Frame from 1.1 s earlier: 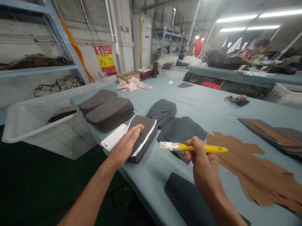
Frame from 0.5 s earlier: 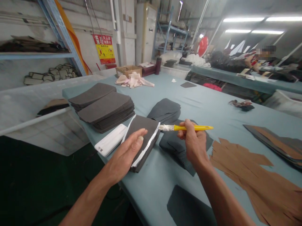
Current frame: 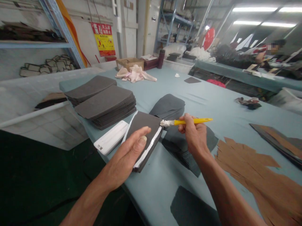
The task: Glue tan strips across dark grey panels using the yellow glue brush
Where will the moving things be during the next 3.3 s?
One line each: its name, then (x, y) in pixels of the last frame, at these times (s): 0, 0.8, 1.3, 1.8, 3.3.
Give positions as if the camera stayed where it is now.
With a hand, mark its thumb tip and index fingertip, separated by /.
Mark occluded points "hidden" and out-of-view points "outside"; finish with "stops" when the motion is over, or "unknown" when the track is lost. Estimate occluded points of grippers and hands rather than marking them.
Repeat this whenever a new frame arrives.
yellow glue brush: (185, 122) (260, 150) (220, 149) (197, 140) (274, 95)
dark green-grey fabric piece: (182, 137) (182, 137) (182, 137) (188, 132) (233, 95)
right hand: (184, 110)/(179, 120) (268, 137)/(240, 139) (198, 151)/(204, 144) (184, 146)/(188, 139) (248, 94)/(241, 95)

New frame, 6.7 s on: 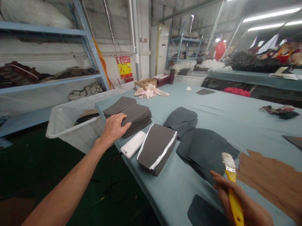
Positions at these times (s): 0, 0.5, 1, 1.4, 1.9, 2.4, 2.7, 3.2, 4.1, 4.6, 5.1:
yellow glue brush: (233, 188) (233, 188) (234, 189) (240, 190) (223, 152) (203, 128) (193, 125) (188, 125) (186, 127) (187, 127) (185, 126)
dark grey panel: (133, 113) (132, 112) (132, 110) (131, 94) (163, 128) (159, 135) (157, 136) (157, 139) (159, 140) stops
left hand: (130, 123)/(127, 117) (131, 122)/(129, 117) (130, 120)/(127, 115) (121, 104)/(122, 100) (146, 137)/(149, 134) (148, 141)/(151, 138) (148, 141)/(147, 129) (149, 143)/(151, 138) stops
right hand: (217, 192)/(212, 180) (217, 193)/(212, 181) (220, 192)/(216, 180) (224, 190)/(218, 180) (202, 145)/(204, 144) (185, 125)/(192, 127) (179, 124)/(184, 125) (176, 126)/(180, 126) (176, 127)/(179, 128) (176, 128)/(179, 128) (174, 130)/(177, 128)

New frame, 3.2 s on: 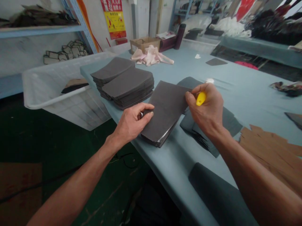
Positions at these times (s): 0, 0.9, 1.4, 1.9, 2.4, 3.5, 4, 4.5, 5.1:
yellow glue brush: (204, 94) (200, 96) (200, 97) (196, 96) (195, 97) stops
dark grey panel: (165, 109) (165, 111) (164, 113) (162, 115) (161, 117) stops
left hand: (153, 114)/(155, 109) (154, 117)/(155, 112) (154, 117)/(154, 113) (153, 116)/(152, 112) (151, 116)/(151, 113) (151, 117)/(151, 113) (152, 117)/(148, 106) (151, 117)/(148, 110) (153, 116)/(150, 110)
right hand: (187, 94)/(193, 95) (186, 97)/(190, 97) (185, 99)/(189, 99) (182, 100)/(185, 99) (181, 102)/(184, 100) (183, 100)/(184, 102) stops

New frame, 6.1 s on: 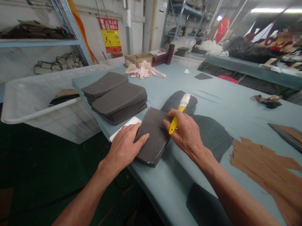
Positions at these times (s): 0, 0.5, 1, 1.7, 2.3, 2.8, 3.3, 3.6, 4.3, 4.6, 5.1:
yellow glue brush: (178, 115) (171, 118) (170, 119) (170, 118) (168, 118) (168, 117) (197, 128) (184, 155) (180, 155) stops
dark grey panel: (153, 134) (151, 134) (152, 137) (151, 139) (150, 137) (153, 132) (159, 133) stops
left hand: (146, 134)/(143, 126) (146, 134)/(142, 125) (160, 122)/(157, 111) (164, 121)/(160, 112) (161, 123)/(158, 112) (161, 145)/(163, 128) (159, 144)/(161, 132) (159, 144)/(161, 135) (158, 145)/(159, 138) stops
right hand: (166, 121)/(169, 116) (155, 127)/(162, 117) (157, 125)/(162, 117) (161, 127)/(161, 116) (160, 126)/(161, 116) (161, 126)/(161, 116) (180, 132)/(183, 124) (157, 164)/(171, 152) (150, 164)/(168, 152) stops

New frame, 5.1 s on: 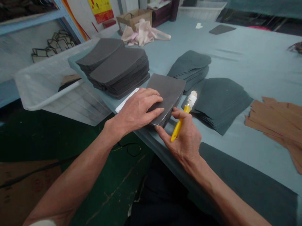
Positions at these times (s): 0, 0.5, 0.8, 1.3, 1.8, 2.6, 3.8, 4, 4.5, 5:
left hand: (162, 109)/(163, 103) (162, 109)/(162, 103) (161, 109)/(163, 105) (161, 110)/(162, 105) (160, 112)/(161, 107) (157, 113)/(159, 110) (152, 124)/(156, 111) (152, 123)/(156, 112) (150, 123)/(155, 114) (150, 123)/(156, 115)

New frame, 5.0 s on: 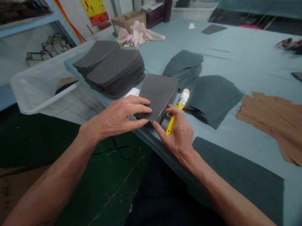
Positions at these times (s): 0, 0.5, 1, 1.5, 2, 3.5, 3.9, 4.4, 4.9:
yellow glue brush: (177, 112) (177, 113) (177, 112) (177, 113) (177, 112) (176, 112) (178, 112) (193, 111) (217, 121)
dark grey panel: (156, 96) (156, 96) (156, 96) (156, 96) (156, 96) (154, 102) (150, 101) (140, 98) (108, 86)
left hand: (146, 120)/(152, 112) (147, 119)/(152, 114) (147, 119)/(152, 113) (146, 119)/(150, 117) (146, 119)/(148, 120) (139, 126)/(144, 130) (121, 124)/(126, 119) (104, 122)/(103, 118) (63, 96)/(69, 101)
right hand: (153, 123)/(166, 112) (153, 122)/(166, 112) (154, 122)/(166, 112) (154, 122)/(166, 112) (154, 122)/(166, 111) (156, 121)/(166, 110) (155, 120)/(169, 108) (162, 122)/(180, 110) (180, 131)/(200, 118)

